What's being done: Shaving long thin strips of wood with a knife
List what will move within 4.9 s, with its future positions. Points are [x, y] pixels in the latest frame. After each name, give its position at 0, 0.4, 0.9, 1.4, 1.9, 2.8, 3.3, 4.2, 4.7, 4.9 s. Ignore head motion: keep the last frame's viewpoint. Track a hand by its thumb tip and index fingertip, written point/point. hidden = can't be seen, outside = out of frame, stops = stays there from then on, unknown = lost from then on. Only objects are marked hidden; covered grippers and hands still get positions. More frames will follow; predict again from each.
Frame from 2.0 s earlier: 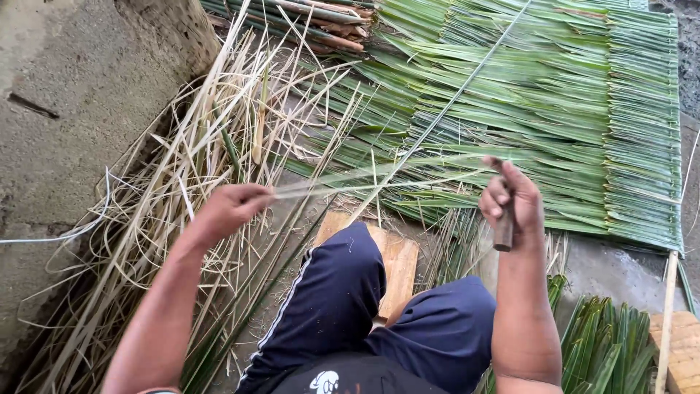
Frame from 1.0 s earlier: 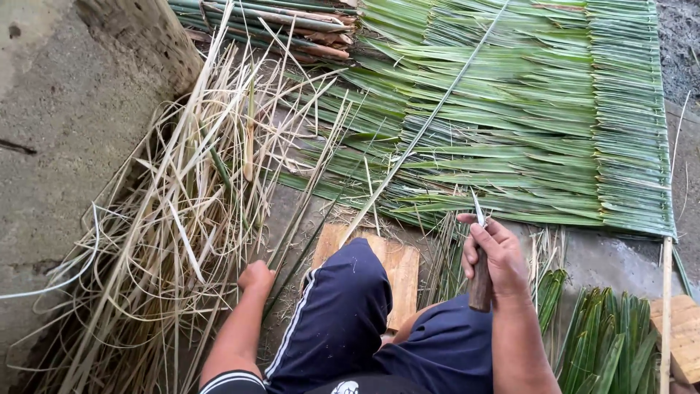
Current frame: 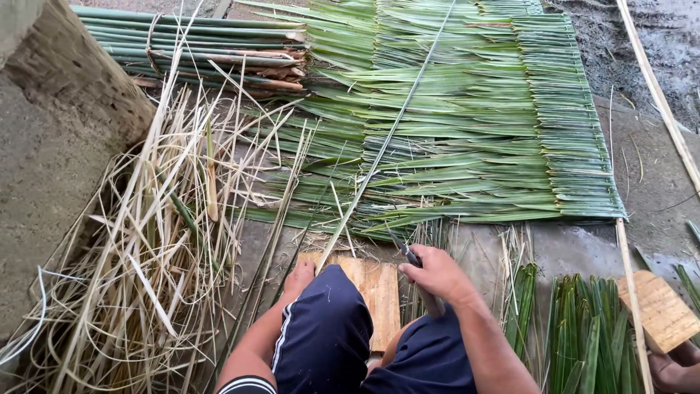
wooden-handled knife: [418, 274] [415, 270] [423, 275] [414, 274] [425, 246] [472, 265] [466, 297] [465, 272] [454, 247] [448, 246]
long pale wood strip: [392, 134] [398, 139] [404, 134] [417, 126] [433, 127] [456, 170] [448, 173] [468, 188] [457, 189] [447, 187]
left hand: [317, 275]/[312, 272] [317, 266]/[317, 270] [327, 266]/[328, 266] [337, 269]/[328, 263] [356, 272]/[352, 273] [421, 203]/[426, 207] [444, 185]/[449, 188] [469, 197]/[467, 199] [455, 197]/[456, 198] [446, 194]/[447, 196]
right hand: [403, 268]/[407, 264] [402, 265]/[404, 266] [405, 272]/[411, 269] [409, 286]/[413, 285] [410, 256]/[419, 261] [466, 248]/[449, 237] [459, 281]/[438, 264] [469, 256]/[455, 277] [458, 243]/[451, 257] [451, 243]/[445, 256]

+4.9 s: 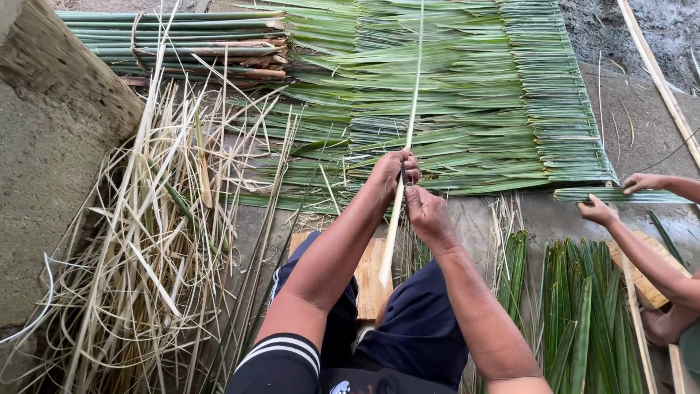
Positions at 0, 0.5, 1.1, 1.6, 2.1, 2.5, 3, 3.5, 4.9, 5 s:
wooden-handled knife: [408, 192] [400, 195] [399, 203] [393, 217] [396, 214] [396, 204] [395, 206] [389, 235] [398, 226] [404, 228]
left hand: [412, 151]/[413, 153] [404, 153]/[403, 154] [403, 146]/[405, 147] [399, 150]/[401, 153] [399, 141]/[405, 146] [398, 143]/[404, 147] [396, 147]/[403, 150] [396, 152]/[401, 155] [401, 162]/[410, 168] [398, 163]/[407, 168]
right hand: [409, 188]/[407, 202] [402, 197]/[400, 217] [398, 198]/[400, 218] [395, 207]/[396, 234] [395, 209]/[397, 229] [396, 195]/[397, 211] [393, 198]/[395, 213] [389, 230]/[391, 244] [391, 223]/[405, 251] [394, 228]/[409, 254]

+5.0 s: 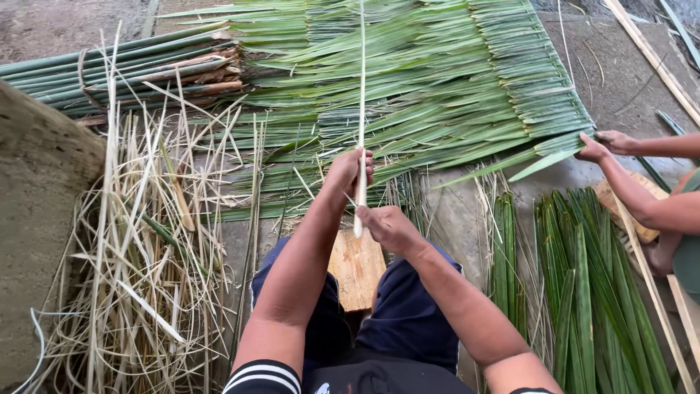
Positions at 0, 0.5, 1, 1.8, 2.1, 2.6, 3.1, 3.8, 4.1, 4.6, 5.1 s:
wooden-handled knife: [364, 214] [410, 208] [252, 174] [381, 217] [375, 216] [385, 220] [383, 211] [386, 216] [386, 199] [396, 173] [399, 145]
long pale wood strip: [362, 120] [352, 106] [347, 98] [360, 98] [372, 95] [382, 103] [370, 111] [367, 109] [369, 111] [363, 143] [334, 179]
left hand: [357, 150]/[366, 154] [356, 157]/[366, 161] [357, 189]/[358, 183] [333, 217]/[338, 198] [338, 207]/[345, 204] [342, 208]/[342, 216] [340, 211]/[341, 222] [333, 223]/[336, 234] [328, 230]/[330, 242] [296, 291]/[298, 308] [212, 387]/outside
right hand: [353, 216]/[375, 239] [390, 189]/[398, 207] [245, 199]/[256, 170] [361, 186]/[349, 179] [352, 194]/[341, 189] [356, 200]/[347, 198] [351, 185]/[352, 188] [352, 188]/[351, 189] [353, 177]/[352, 180] [371, 150]/[358, 154] [377, 122]/[365, 125]

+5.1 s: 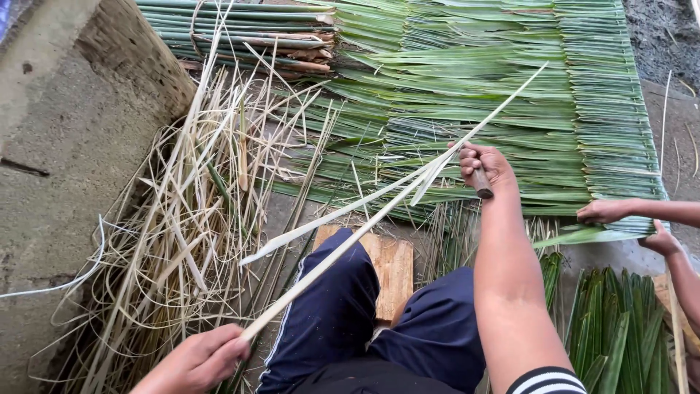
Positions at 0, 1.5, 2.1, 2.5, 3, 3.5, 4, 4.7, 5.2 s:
wooden-handled knife: [477, 175] [376, 215] [391, 198] [401, 190] [408, 174] [348, 225] [360, 229] [389, 180] [454, 122]
long pale wood strip: [410, 188] [362, 177] [374, 170] [364, 185] [353, 197] [328, 195] [342, 184] [349, 186] [365, 182]
left hand: [245, 346]/[242, 362] [333, 216]/[329, 231] [291, 272]/[289, 285] [260, 309]/[259, 324] [227, 371]/[226, 379] [216, 388]/[211, 371] [325, 216]/[335, 229] [302, 261]/[310, 269] [304, 265]/[312, 278]
right hand: [463, 146]/[448, 145] [357, 192]/[359, 193] [376, 170]/[378, 174] [386, 164]/[377, 166] [392, 148]/[385, 148] [324, 203]/[326, 205] [334, 204]/[334, 205] [372, 156]/[374, 158] [436, 94]/[427, 94]

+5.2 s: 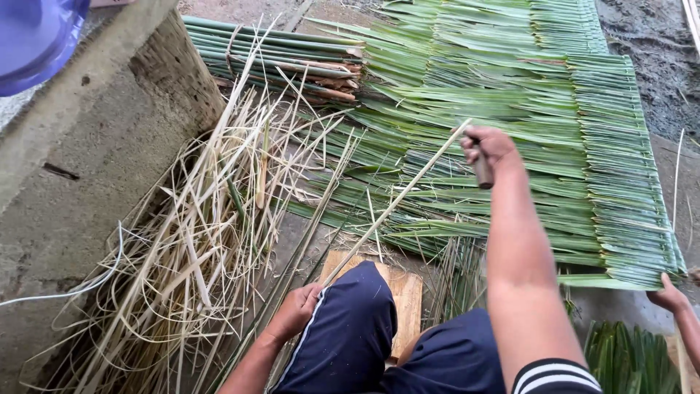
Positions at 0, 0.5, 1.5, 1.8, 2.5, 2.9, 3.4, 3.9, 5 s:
wooden-handled knife: [479, 161] [524, 177] [550, 235] [472, 241] [467, 229] [467, 231] [449, 241] [449, 247] [425, 229]
long pale wood strip: [388, 210] [364, 253] [460, 198] [424, 111] [190, 189] hidden hidden hidden hidden
dark green wood strip: hidden hidden hidden hidden hidden hidden hidden [302, 294] [364, 251]
left hand: [320, 287]/[326, 301] [327, 283]/[327, 289] [352, 243]/[355, 244] [373, 185]/[382, 178] [265, 168]/[233, 143] [297, 266]/[288, 244] [307, 300]/[301, 295] [303, 301]/[302, 301] [318, 298]/[320, 292]
right hand: [464, 133]/[455, 132] [524, 129]/[516, 129] [579, 194]/[575, 203] [482, 197]/[477, 203] [483, 189]/[464, 191] [477, 191]/[464, 193] [428, 209]/[429, 210] [428, 221]/[434, 212] [422, 189]/[417, 203]

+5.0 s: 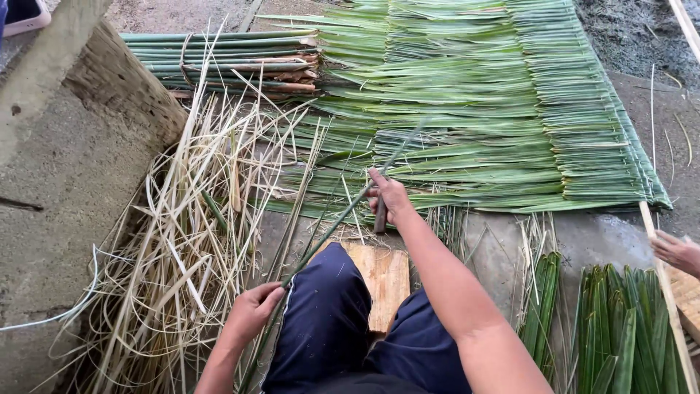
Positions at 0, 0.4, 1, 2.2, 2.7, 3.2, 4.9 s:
wooden-handled knife: [381, 208] [385, 199] [398, 208] [410, 192] [470, 169] [482, 168] [474, 164]
dark green wood strip: [323, 239] [342, 223] [364, 212] [359, 230] [379, 262] [392, 263] [388, 265]
left hand: [283, 292]/[286, 286] [284, 300]/[284, 284] [430, 123]/[437, 121] [415, 149]/[419, 150] [431, 194]/[436, 193] [435, 210]/[440, 210] [429, 211]/[433, 211]
right hand: [370, 169]/[370, 183] [376, 166]/[381, 170] [375, 180]/[379, 188] [401, 186]/[402, 185] [459, 171]/[449, 173] [466, 173]/[457, 182] [454, 166]/[449, 182]

